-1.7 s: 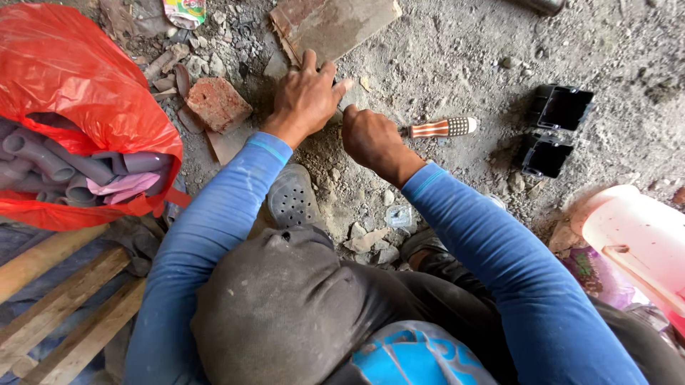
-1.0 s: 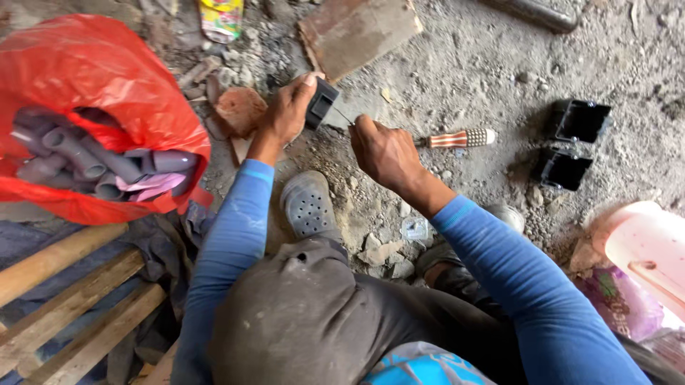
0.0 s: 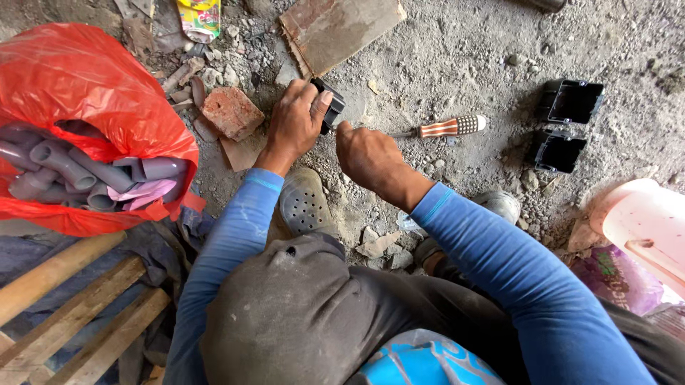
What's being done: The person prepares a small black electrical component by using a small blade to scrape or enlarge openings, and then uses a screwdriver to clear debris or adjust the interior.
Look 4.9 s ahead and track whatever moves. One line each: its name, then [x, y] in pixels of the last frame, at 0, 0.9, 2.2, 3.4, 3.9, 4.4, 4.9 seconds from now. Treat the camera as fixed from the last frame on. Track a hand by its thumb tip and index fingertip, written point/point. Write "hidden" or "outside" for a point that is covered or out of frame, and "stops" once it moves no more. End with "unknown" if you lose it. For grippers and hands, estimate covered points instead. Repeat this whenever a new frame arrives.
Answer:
black plastic electrical box: [327, 105] [326, 103] [329, 104] [335, 112] [338, 112] [341, 113] [316, 121]
red utility knife: [335, 128] [334, 127] [338, 129] [343, 140] [348, 136] [350, 135] [369, 123]
left hand: [328, 92]/[316, 99] [323, 84]/[313, 99] [332, 96]/[319, 110] [325, 92]/[326, 108] [336, 93]/[328, 110] [333, 91]/[327, 108] [323, 84]/[315, 103]
right hand: [341, 137]/[351, 140] [339, 138]/[352, 139] [349, 138]/[355, 146] [348, 153]/[360, 157] [352, 145]/[365, 152] [352, 144]/[364, 151] [368, 177]/[375, 175]

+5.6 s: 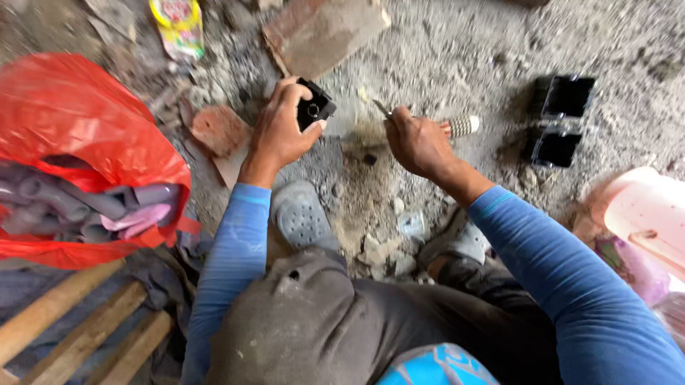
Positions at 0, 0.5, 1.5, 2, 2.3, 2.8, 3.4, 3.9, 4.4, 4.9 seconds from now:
black plastic electrical box: [314, 105] [324, 41] [328, 44] [333, 45] [340, 59] [296, 108] [359, 168] [329, 134] stops
red utility knife: [387, 113] [379, 87] hidden hidden hidden [491, 138] [401, 146] stops
screwdriver with stars-and-stripes handle: [452, 127] [452, 127] [452, 127] [452, 127] [452, 127] [452, 127] [452, 127] [443, 127] [432, 126] [415, 164]
left hand: [323, 120]/[304, 92] [325, 78]/outside [323, 71]/[327, 2] [322, 75]/[331, 8] [339, 102]/[335, 25] [318, 148]/[293, 63] [371, 207]/[356, 126] [351, 168]/[314, 106] [351, 161]/[313, 112] [351, 166]/[316, 115]
right hand: [387, 123]/[398, 129] [379, 94]/[389, 101] [352, 81]/[363, 81] [363, 81]/[363, 76] [373, 98]/[381, 91] [405, 107]/[419, 98] [374, 181]/[363, 129] [397, 144]/[401, 127] [427, 130]/[423, 117] [396, 132]/[374, 131]

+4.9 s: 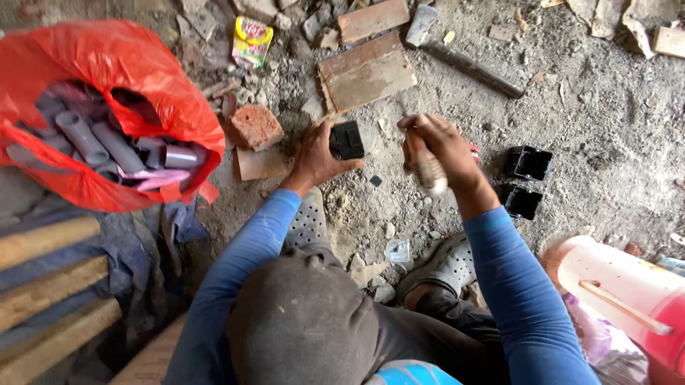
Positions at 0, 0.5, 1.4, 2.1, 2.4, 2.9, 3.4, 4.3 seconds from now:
black plastic electrical box: [347, 140] [350, 141] [352, 135] [354, 140] [364, 145] [354, 145] [359, 152] [355, 143]
screwdriver with stars-and-stripes handle: [424, 160] [460, 96] [475, 45] [376, 87] [404, 77] [461, 67] [490, 67] [396, 81]
right hand: [421, 123]/[400, 125] [435, 116]/[434, 109] [421, 53]/[428, 72] [404, 59]/[417, 57] [377, 80]/[385, 89] [396, 77]/[405, 93] [426, 71]/[429, 76] [370, 93]/[382, 103]

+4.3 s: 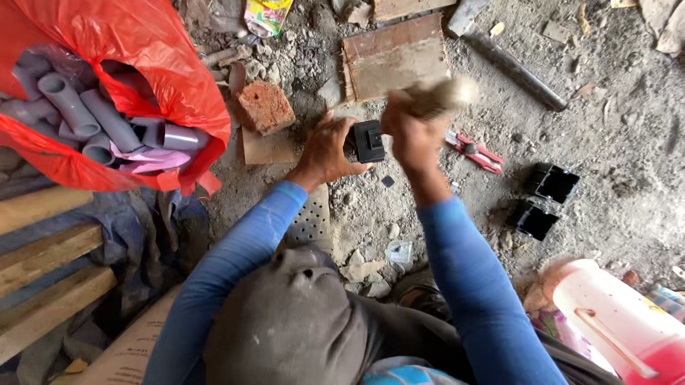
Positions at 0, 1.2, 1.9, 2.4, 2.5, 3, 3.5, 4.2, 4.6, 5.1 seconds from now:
black plastic electrical box: [367, 141] [373, 139] [381, 147] [363, 149] [364, 148] [364, 159] [359, 161] [335, 116] [327, 113] [344, 115]
red utility knife: [471, 151] [471, 151] [471, 151] [471, 151] [471, 151] [471, 151] [471, 151] [449, 125] [402, 151] [375, 154]
screwdriver with stars-and-stripes handle: [428, 102] [430, 199] stops
left hand: [367, 168]/[357, 125] [371, 161]/[367, 112] [368, 172]/[377, 112] [375, 178]/[371, 121] [378, 177]/[372, 121] [369, 183]/[376, 129] [365, 187]/[368, 136] [341, 146]/[332, 87] [337, 132]/[315, 87] [351, 145]/[332, 93]
right hand: [395, 103]/[406, 117] [411, 153]/[407, 115] [391, 155]/[387, 114] [374, 155]/[368, 124] [373, 154]/[368, 126] [373, 163]/[370, 132] [371, 166]/[363, 134] [441, 143]/[457, 133] [378, 157]/[390, 139] [358, 165]/[364, 147]

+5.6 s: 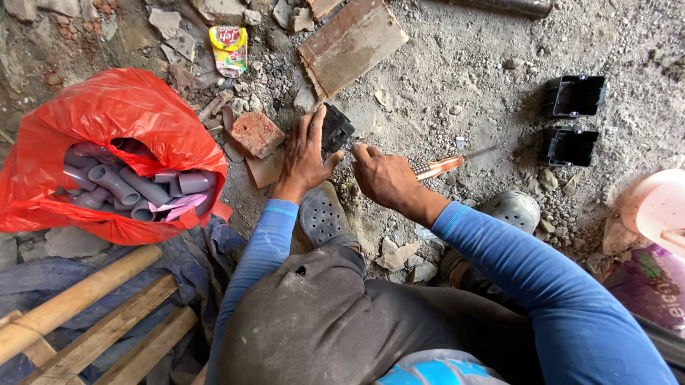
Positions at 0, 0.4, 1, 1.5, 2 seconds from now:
red utility knife: [352, 151] [350, 150] hidden hidden [356, 168]
left hand: [346, 156]/[318, 105] [344, 159]/[322, 106] [349, 158]/[321, 108] [327, 155]/[325, 113] [332, 154]/[314, 107]
right hand: [354, 164]/[360, 153] [353, 169]/[358, 162] [349, 176]/[356, 162] [342, 165]/[348, 162] [350, 162]/[357, 157]

